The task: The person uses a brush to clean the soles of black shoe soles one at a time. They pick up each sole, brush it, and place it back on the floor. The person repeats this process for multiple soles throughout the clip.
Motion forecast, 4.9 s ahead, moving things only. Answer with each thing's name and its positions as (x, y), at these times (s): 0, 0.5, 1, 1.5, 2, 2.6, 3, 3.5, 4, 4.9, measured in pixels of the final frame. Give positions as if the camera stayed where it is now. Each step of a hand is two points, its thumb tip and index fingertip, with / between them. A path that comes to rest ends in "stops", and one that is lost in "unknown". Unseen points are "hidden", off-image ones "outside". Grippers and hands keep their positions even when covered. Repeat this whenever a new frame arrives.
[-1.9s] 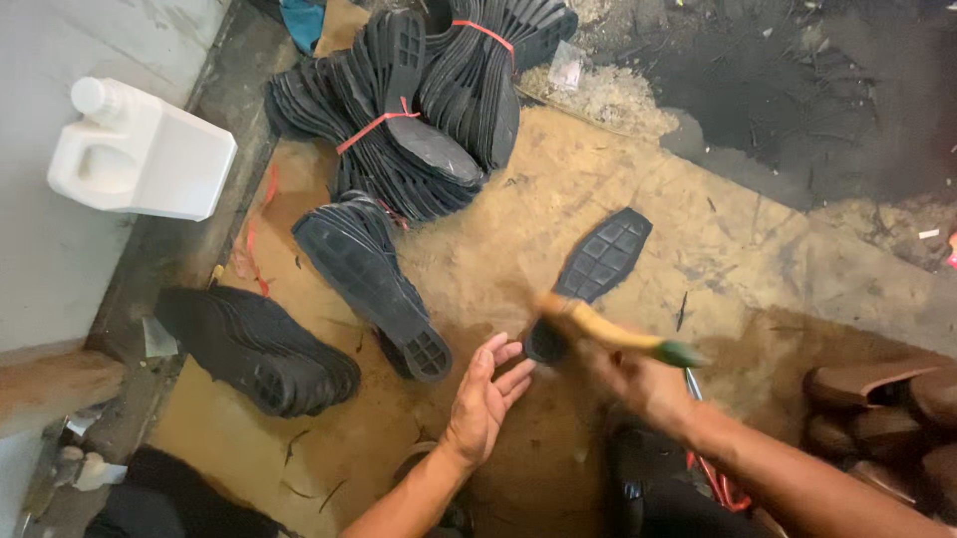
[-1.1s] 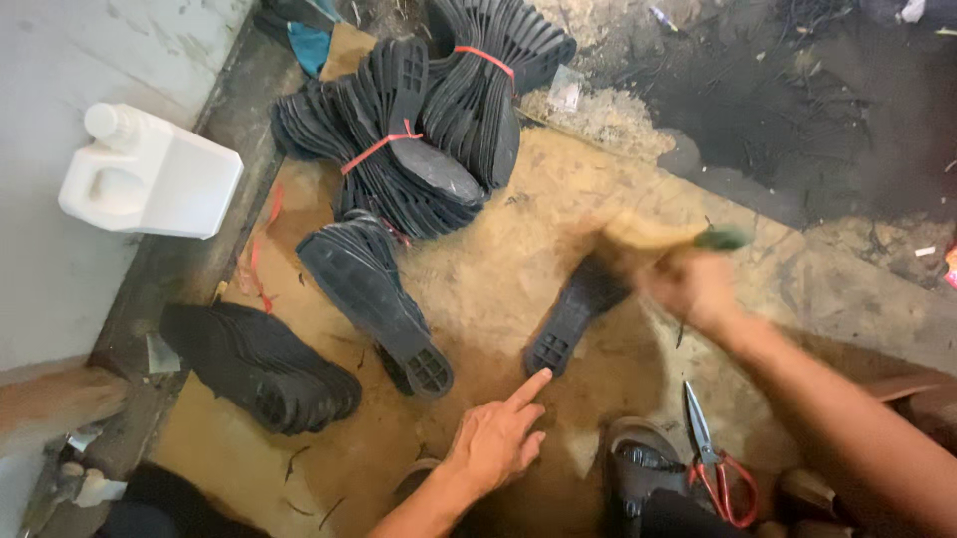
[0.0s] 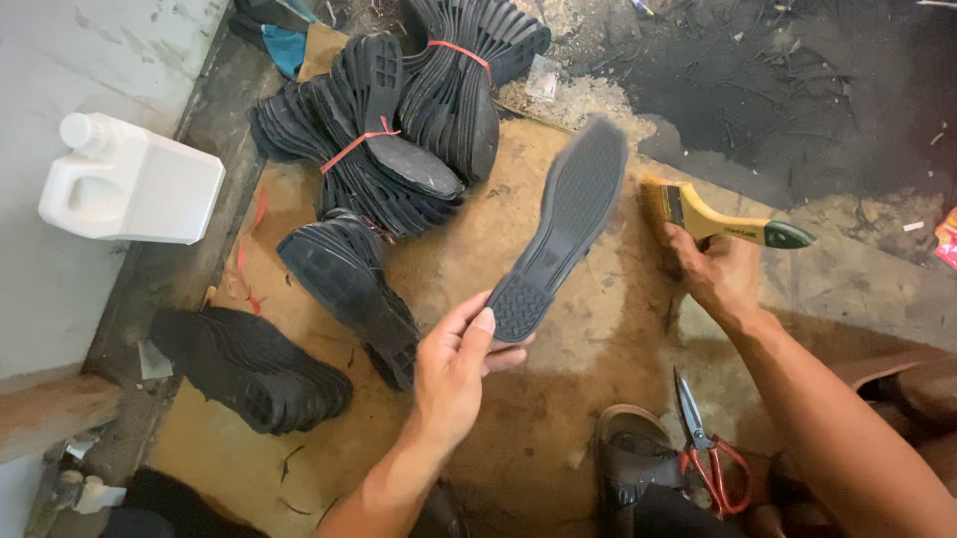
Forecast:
yellow brush with green-tipped handle: (715, 223) (554, 289) (536, 336) (548, 420) (668, 182) (654, 170) (524, 351) (624, 242) (635, 116) (719, 160)
black rubber shoe sole: (561, 232) (545, 260) (550, 255) (551, 257) (495, 250) (528, 317) (530, 319) (553, 398) (550, 411) (554, 419)
loose stack of black soles: (353, 297) (353, 297) (353, 297) (353, 297) (353, 297) (353, 297) (353, 297) (353, 297) (353, 297) (428, 321)
black rubber shoe sole: (353, 303) (353, 303) (353, 303) (353, 303) (353, 303) (353, 303) (353, 303) (353, 303) (353, 303) (425, 330)
left hand: (486, 315)/(499, 291) (518, 399)/(517, 352) (470, 340)/(461, 310) (526, 337)/(519, 290) (462, 310)/(473, 292) (487, 389)/(495, 374) (491, 393)/(493, 375) (488, 442)/(499, 415) (489, 468)/(498, 438) (440, 330)/(432, 299)
right hand: (670, 233)/(672, 231) (558, 306)/(554, 279) (554, 340)/(544, 336) (556, 448)/(552, 430) (629, 192)/(622, 186) (628, 197)/(629, 191) (541, 363)/(522, 338) (592, 268)/(592, 261) (604, 134)/(617, 140) (683, 167)/(702, 160)

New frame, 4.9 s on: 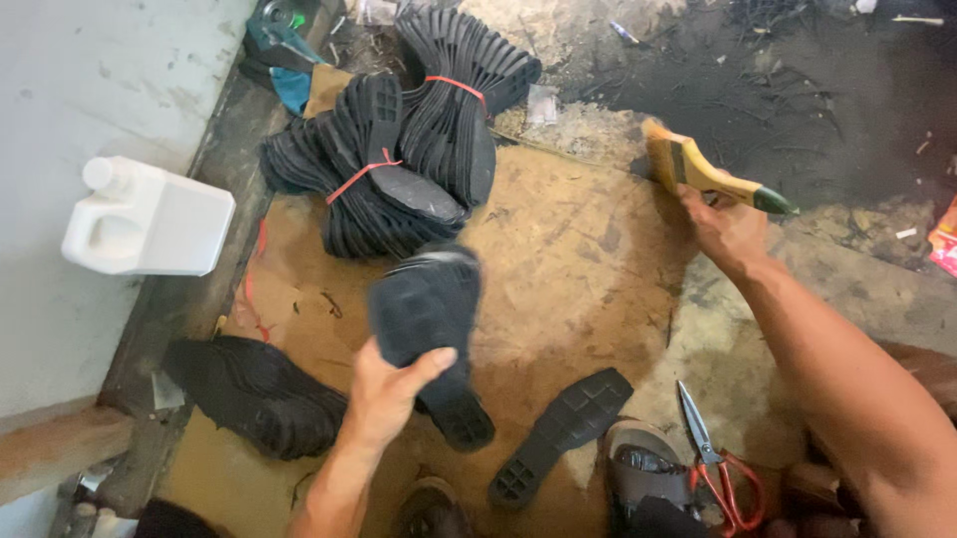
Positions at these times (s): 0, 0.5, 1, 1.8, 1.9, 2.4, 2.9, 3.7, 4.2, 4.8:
yellow brush with green-tipped handle: (709, 175) (707, 181) (529, 312) (468, 291) (493, 308) (426, 363) (449, 312) (725, 215) (478, 515) outside
black rubber shoe sole: (559, 435) (559, 435) (550, 429) (543, 429) (540, 428) (540, 428) (535, 428) (527, 427) (430, 338) (389, 332)
loose stack of black soles: (432, 341) (515, 185) (514, 192) stops
black rubber shoe sole: (429, 350) (507, 177) stops
left hand: (444, 350)/(436, 319) (533, 253)/(533, 202) (539, 501)/(538, 431) (539, 496)/(542, 432) (539, 495)/(542, 432) (538, 497)/(538, 435) (538, 497)/(538, 437) (520, 491)/(528, 442) (432, 404)/(419, 364) (421, 387)/(393, 357)
right hand: (675, 182)/(692, 175) (683, 192)/(689, 182) (535, 344)/(514, 305) (472, 298)/(478, 283) (493, 311)/(500, 293) (445, 375)/(442, 365) (464, 327)/(464, 310) (745, 229)/(750, 225) (525, 521)/(511, 507) outside

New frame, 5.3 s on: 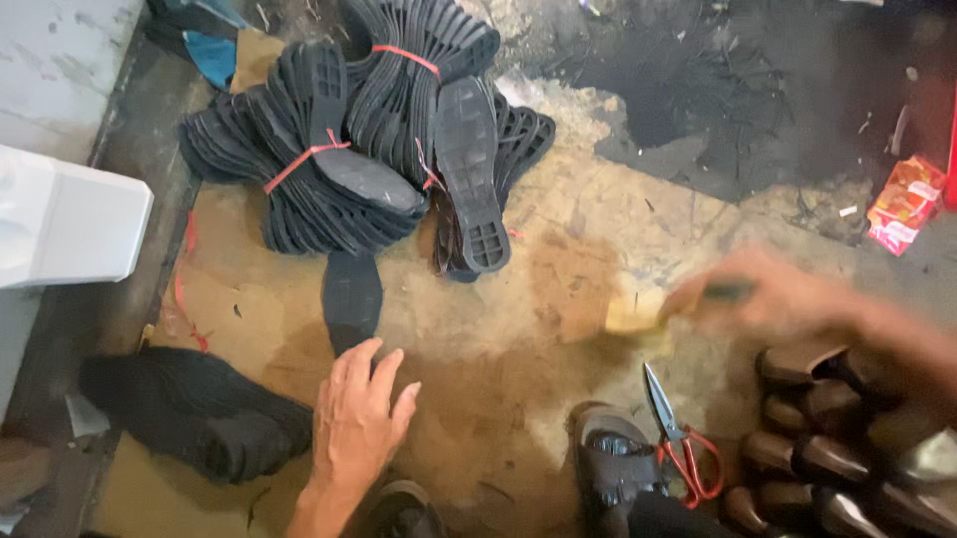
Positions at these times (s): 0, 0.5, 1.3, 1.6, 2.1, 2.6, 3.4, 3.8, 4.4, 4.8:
yellow brush with green-tipped handle: (658, 308) (702, 226) (649, 254) (564, 350) (683, 211) (579, 301) (658, 178) (647, 226) (546, 375) (542, 389)
black rubber shoe sole: (473, 172) (473, 172) (473, 172) (473, 172) (471, 171) (531, 314) (535, 303) stops
left hand: (411, 390)/(393, 350) (501, 306)/(513, 244) (411, 360)/(396, 312) (484, 303)/(508, 251) (480, 274)/(480, 251) (501, 435)/(514, 401) (505, 428)/(508, 412) (484, 413)/(471, 378) (450, 383)/(470, 359) (442, 381)/(468, 361)
right hand: (692, 326)/(659, 307) (705, 239)/(701, 219) (617, 279)/(627, 272) (593, 366)/(552, 341) (656, 227)/(668, 206) (573, 337)/(571, 305) (617, 205)/(625, 194) (612, 240)/(615, 214) (539, 411)/(536, 398) (548, 417)/(538, 395)

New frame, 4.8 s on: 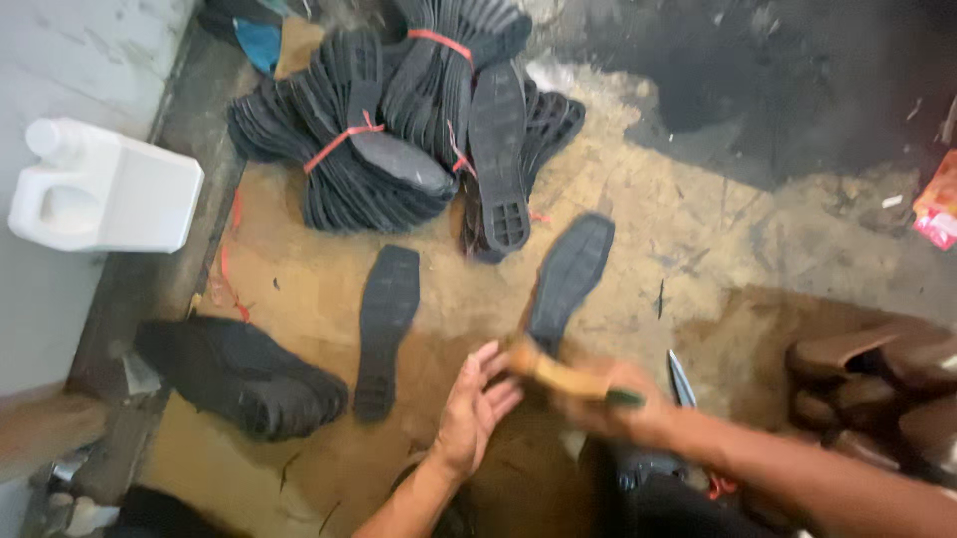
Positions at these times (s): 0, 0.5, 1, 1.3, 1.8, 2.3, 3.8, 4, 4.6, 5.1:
yellow brush with green-tipped handle: (565, 377) (592, 341) (600, 248) (693, 174) (781, 192) (821, 189) (524, 501) (525, 422) (571, 290) (545, 384)
black rubber shoe sole: (562, 290) (562, 290) (559, 299) (566, 292) (621, 296) (562, 301) (562, 278) (575, 281) (535, 293) (542, 291)
left hand: (466, 364)/(492, 347) (511, 390)/(504, 363) (527, 424)/(530, 401) (530, 412)/(530, 398) (563, 352)/(566, 317) (486, 377)/(477, 349) (551, 370)/(562, 329) (514, 346)/(518, 311) (488, 368)/(491, 344) (491, 371)/(495, 344)
right hand: (570, 404)/(561, 383) (582, 392)/(569, 371) (599, 284)/(599, 258) (653, 201)/(660, 182) (734, 195)/(736, 204) (755, 196)/(757, 205) (546, 518)/(547, 495) (542, 435)/(549, 423) (555, 331)/(554, 316) (567, 400)/(561, 386)

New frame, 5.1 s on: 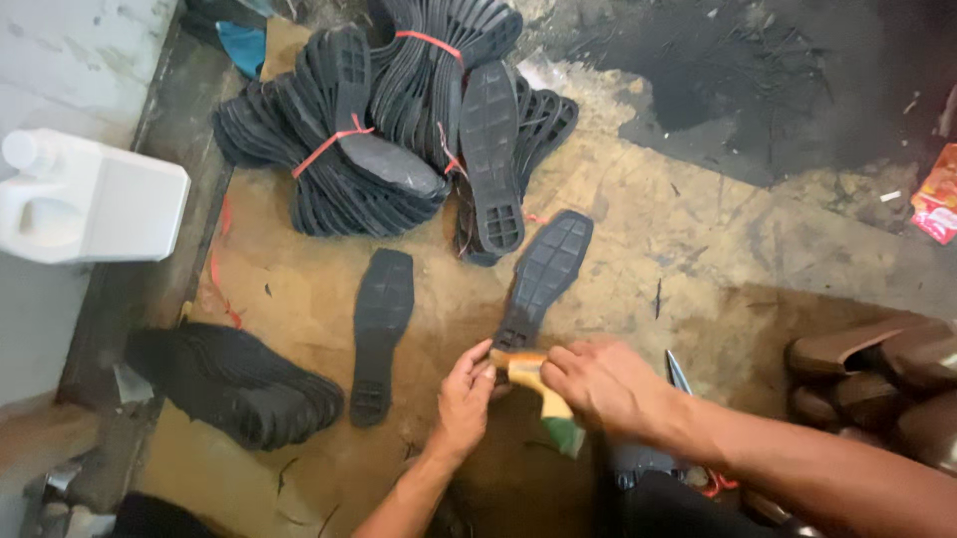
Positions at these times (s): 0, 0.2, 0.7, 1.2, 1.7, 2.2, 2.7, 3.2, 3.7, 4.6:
yellow brush with green-tipped handle: (541, 386) (555, 388) (548, 327) (607, 197) (540, 418) (553, 402) (553, 402) (553, 402) (556, 349) (562, 300)
black rubber shoe sole: (538, 288) (539, 291) (540, 288) (536, 293) (543, 293) (538, 325) (570, 312) (527, 368) (551, 270) (550, 196)
left hand: (488, 371)/(492, 343) (490, 368)/(491, 340) (490, 364)/(492, 337) (491, 363)/(491, 341) (490, 364)/(494, 346) (466, 373)/(488, 349) (433, 351)/(455, 333) (444, 346)/(510, 358) (513, 329)/(531, 298) (485, 266)/(479, 253)
right hand: (564, 400)/(557, 387) (571, 397)/(568, 385) (569, 365)/(565, 352) (596, 219)/(609, 203) (563, 433)/(569, 413) (605, 328)/(590, 288) (577, 328)/(572, 310) (574, 373)/(541, 343) (536, 362)/(560, 348) (558, 327)/(537, 316)

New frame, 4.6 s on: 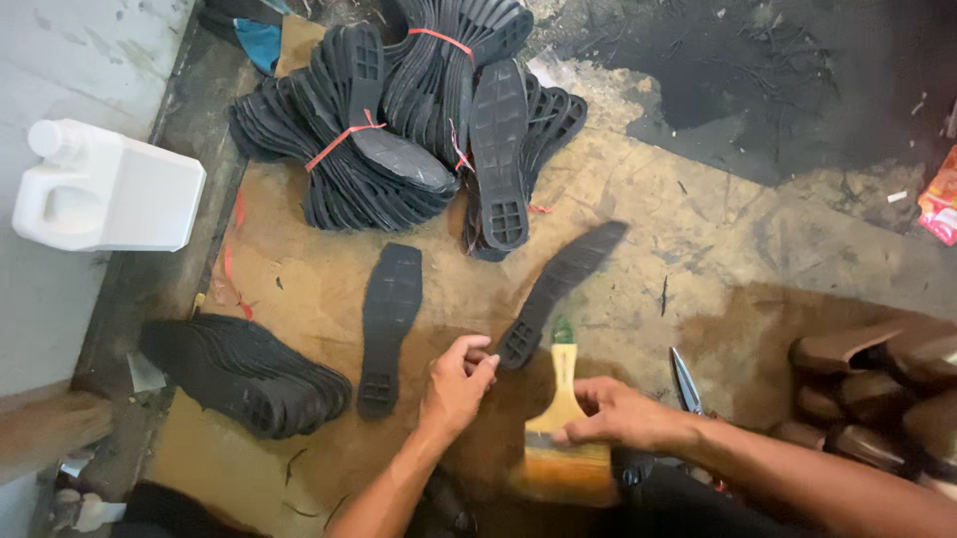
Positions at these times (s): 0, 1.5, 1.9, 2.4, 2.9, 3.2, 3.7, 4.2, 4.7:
yellow brush with green-tipped handle: (565, 415) (686, 307) (712, 257) (711, 220) (685, 255) (697, 269) (691, 266) (577, 378) (746, 213)
black rubber shoe sole: (555, 288) (605, 273) (608, 293) (577, 329) (557, 356) (476, 344) (403, 345) (411, 324) (411, 324)
left hand: (493, 360)/(487, 345) (580, 386)/(583, 369) (580, 360)/(573, 331) (531, 397)/(542, 378) (515, 404)/(534, 406) (469, 432)/(444, 419) (411, 422)/(389, 401) (481, 382)/(457, 331) (546, 277)/(562, 216)
right hand: (562, 441)/(542, 422) (695, 319)/(678, 296) (690, 283)/(686, 257) (664, 248)/(664, 225) (663, 269)/(664, 253) (667, 282)/(670, 279) (661, 281)/(663, 279) (580, 410)/(571, 390) (720, 266)/(713, 243)

